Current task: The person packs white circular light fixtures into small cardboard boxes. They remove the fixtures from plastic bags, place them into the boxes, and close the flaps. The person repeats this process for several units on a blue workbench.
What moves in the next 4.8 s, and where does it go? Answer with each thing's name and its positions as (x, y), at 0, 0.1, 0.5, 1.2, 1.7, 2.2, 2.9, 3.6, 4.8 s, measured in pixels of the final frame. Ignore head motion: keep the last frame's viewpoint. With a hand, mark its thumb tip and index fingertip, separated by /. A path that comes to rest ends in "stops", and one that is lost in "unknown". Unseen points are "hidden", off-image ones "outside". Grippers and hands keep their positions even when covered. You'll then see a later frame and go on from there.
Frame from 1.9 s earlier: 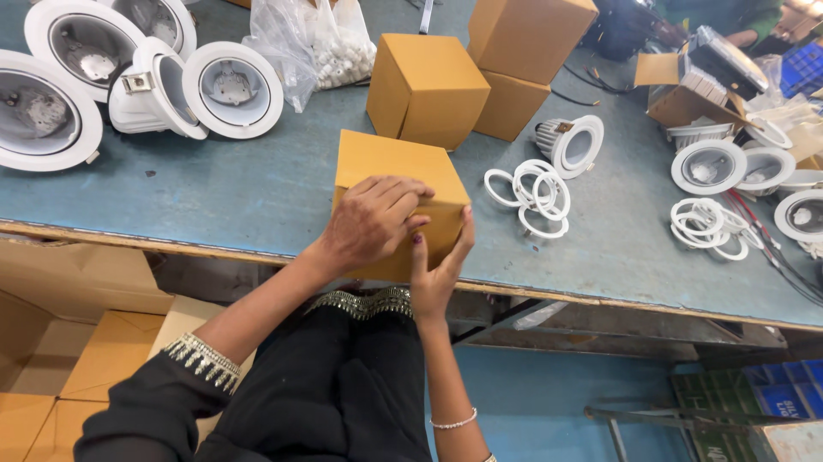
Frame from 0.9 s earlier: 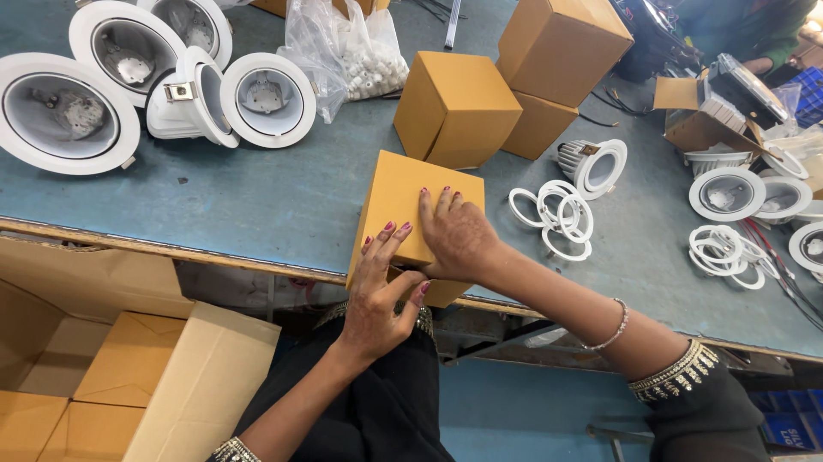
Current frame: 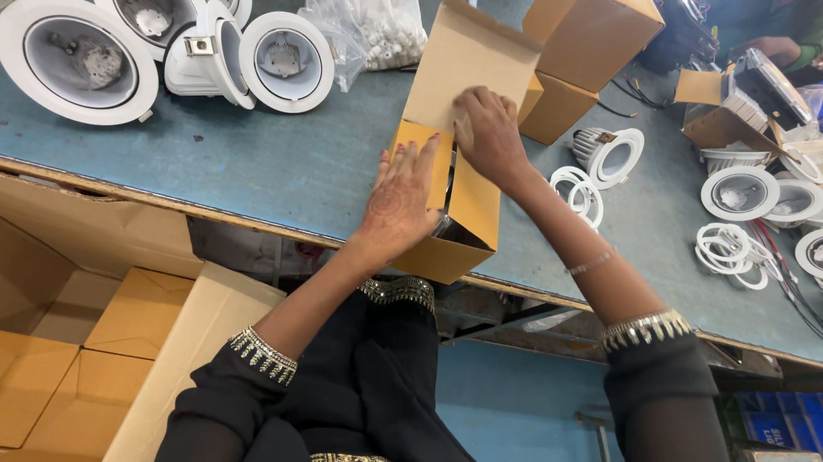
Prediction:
small brown cardboard box: (446, 205) (445, 204) (446, 200) (471, 207) (473, 205) (372, 150) (403, 147) stops
white round light fixture: hidden (438, 195) (438, 195) (503, 212) (549, 223) (640, 265) (411, 276) (347, 263) (497, 257)
clear plastic bag: hidden hidden (435, 193) (501, 205) (549, 213) (633, 261) (419, 274) (394, 245) (331, 302)
left hand: (436, 206)/(430, 133) (428, 189)/(422, 127) (379, 146)/(387, 159) (520, 242)/(514, 182) (475, 194)/(467, 145) (386, 185)/(356, 146) (368, 258)/(404, 251) (332, 240)/(363, 240) (235, 261)/(260, 268)
right hand: (461, 131)/(462, 107) (453, 144)/(458, 125) (545, 174)/(533, 199) (533, 223)/(531, 198) (578, 232)/(590, 216) (677, 300)/(696, 279) (426, 287)/(435, 253) (489, 309)/(510, 273) (522, 252)/(535, 230)

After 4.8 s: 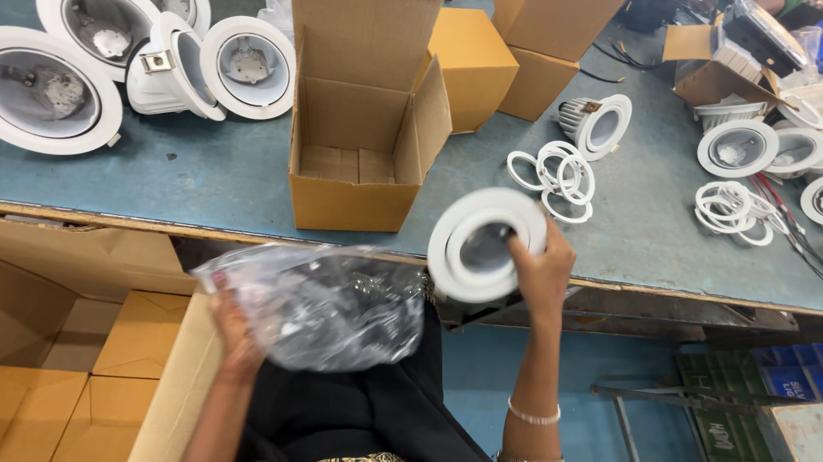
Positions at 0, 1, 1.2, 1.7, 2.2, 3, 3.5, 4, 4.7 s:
small brown cardboard box: (358, 154) (358, 154) (358, 154) (358, 155) (349, 148) (355, 158) (353, 156) (355, 154) (366, 177)
white round light fixture: (486, 245) (477, 132) stops
clear plastic bag: (328, 305) (358, 325) (371, 236) (372, 149) (367, 155) hidden hidden hidden hidden
left hand: (223, 274)/(251, 279) (345, 227)/(349, 208) (335, 199)/(327, 176) (353, 150)/(353, 118) (335, 95)/(287, 38) (368, 159)/(372, 147) (313, 160)/(291, 123) (308, 183)/(308, 171) (307, 201)/(283, 165)
right hand: (513, 237)/(525, 212) (358, 326)/(365, 221) (389, 216)/(389, 173) (349, 175)/(353, 173) (396, 159)/(424, 108) (389, 104)/(434, 49) (382, 172)/(402, 126) (403, 178)/(396, 154) (445, 217)/(446, 179)

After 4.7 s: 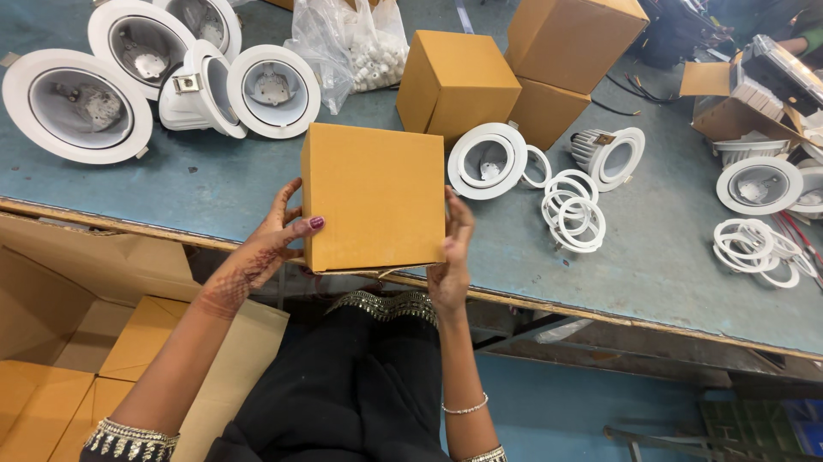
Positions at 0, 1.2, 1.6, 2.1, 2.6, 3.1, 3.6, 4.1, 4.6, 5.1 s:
small brown cardboard box: (375, 198) (492, 18) stops
small brown cardboard box: hidden hidden outside outside outside outside outside outside (94, 251) (411, 221)
left hand: (315, 218)/(296, 183) (362, 127)/(371, 126) outside outside outside outside outside outside outside/(4, 286) (377, 293)/(340, 157)
right hand: (449, 241)/(452, 203) (454, 231)/(452, 227) (464, 219)/(459, 213) (462, 222)/(458, 219) (458, 223)/(454, 218) (458, 230)/(454, 224) (454, 231)/(450, 226) (452, 231)/(448, 228) (364, 262)/(360, 248) (493, 210)/(472, 187)

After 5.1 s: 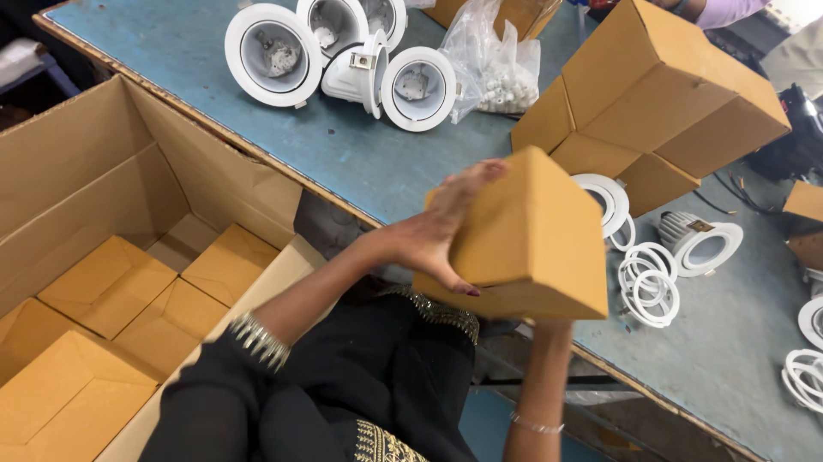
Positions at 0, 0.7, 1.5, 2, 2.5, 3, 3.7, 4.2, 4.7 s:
small brown cardboard box: (517, 241) (508, 246) (499, 227) (497, 230) (506, 234) (494, 228) (543, 249) (568, 292) (484, 185)
white round light fixture: hidden hidden hidden hidden hidden (486, 216) (548, 261) (543, 337) (752, 405)
clear plastic bag: hidden hidden hidden hidden hidden (486, 216) (548, 261) (543, 337) (750, 411)
left hand: (473, 294)/(495, 166) (464, 270)/(465, 195) (470, 261)/(474, 249) (476, 253)/(464, 255) (486, 241)/(486, 175) (462, 159)/(449, 165) (526, 215)/(521, 236) (572, 276)/(558, 275) (429, 128)/(425, 166)
right hand: (592, 258)/(573, 230) (551, 286)/(576, 260) (512, 261)/(520, 229) (492, 250)/(505, 195) (565, 160)/(579, 113) (492, 231)/(502, 230) (593, 277)/(598, 261) (536, 310)/(546, 281) outside

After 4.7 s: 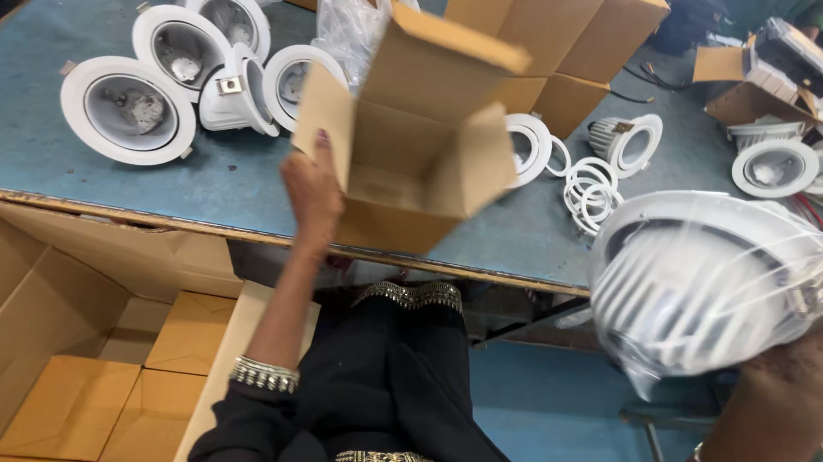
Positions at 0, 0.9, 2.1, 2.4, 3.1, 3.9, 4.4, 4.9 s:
white round light fixture: (701, 282) (392, 317) (370, 314) (357, 313) (368, 329) (398, 319) (410, 317) (409, 323)
clear plastic bag: (701, 289) (389, 317) (369, 331) (366, 331) (373, 341) (409, 333) (418, 334) (416, 328)
left hand: (324, 131)/(337, 168) (349, 302)/(380, 293) (345, 295)/(368, 291) (345, 295)/(367, 294) (343, 295)/(364, 297) (338, 263)/(357, 269) (372, 259)/(368, 268) (352, 247)/(353, 260)
right hand: (792, 277)/(776, 272) (398, 337)/(410, 302) (380, 404)/(365, 394) (385, 366)/(384, 351) (394, 345)/(412, 296) (433, 329)/(435, 296) (437, 327)/(431, 302) (442, 335)/(446, 305)

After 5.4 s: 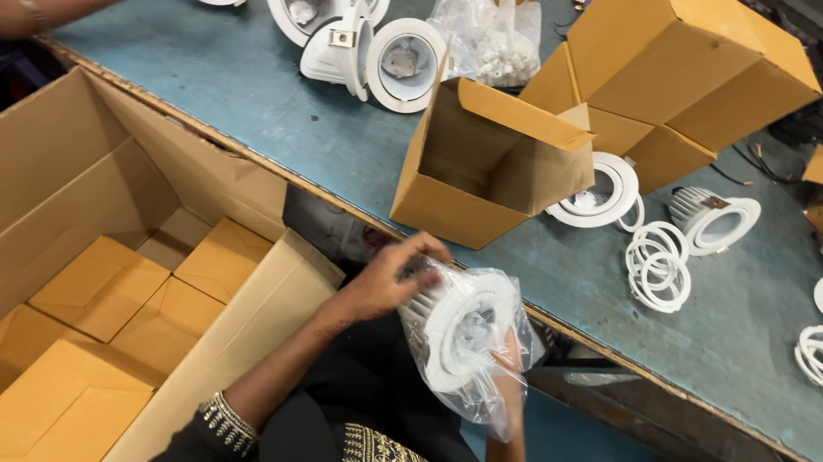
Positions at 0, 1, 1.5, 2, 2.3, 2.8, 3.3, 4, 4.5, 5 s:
small brown cardboard box: (482, 169) (482, 169) (482, 169) (482, 169) (482, 169) (482, 169) (482, 169) (482, 169) (480, 185) (551, 272)
white round light fixture: (463, 327) (431, 337) (456, 333) (467, 330) (437, 347) (450, 372) (608, 295) (623, 269) (623, 269) hidden
clear plastic bag: (469, 344) (438, 349) (452, 304) (487, 306) (439, 334) (388, 311) (292, 230) (405, 366) (424, 347) (595, 272)
left hand: (442, 277)/(436, 262) (441, 280)/(421, 277) (378, 222)/(391, 223) (401, 255)/(417, 258) (400, 258)/(413, 253) (354, 246)/(366, 230) (211, 218)/(228, 207) (428, 284)/(420, 295) (444, 143)/(440, 119) (455, 262)/(463, 226)
right hand: (468, 338)/(473, 307) (460, 343)/(463, 325) (480, 343)/(473, 332) (490, 352)/(492, 324) (475, 348)/(481, 324) (475, 365)/(481, 334) (606, 312)/(630, 315) (388, 381)/(432, 303) (453, 361)/(453, 338) (591, 307)/(624, 275)

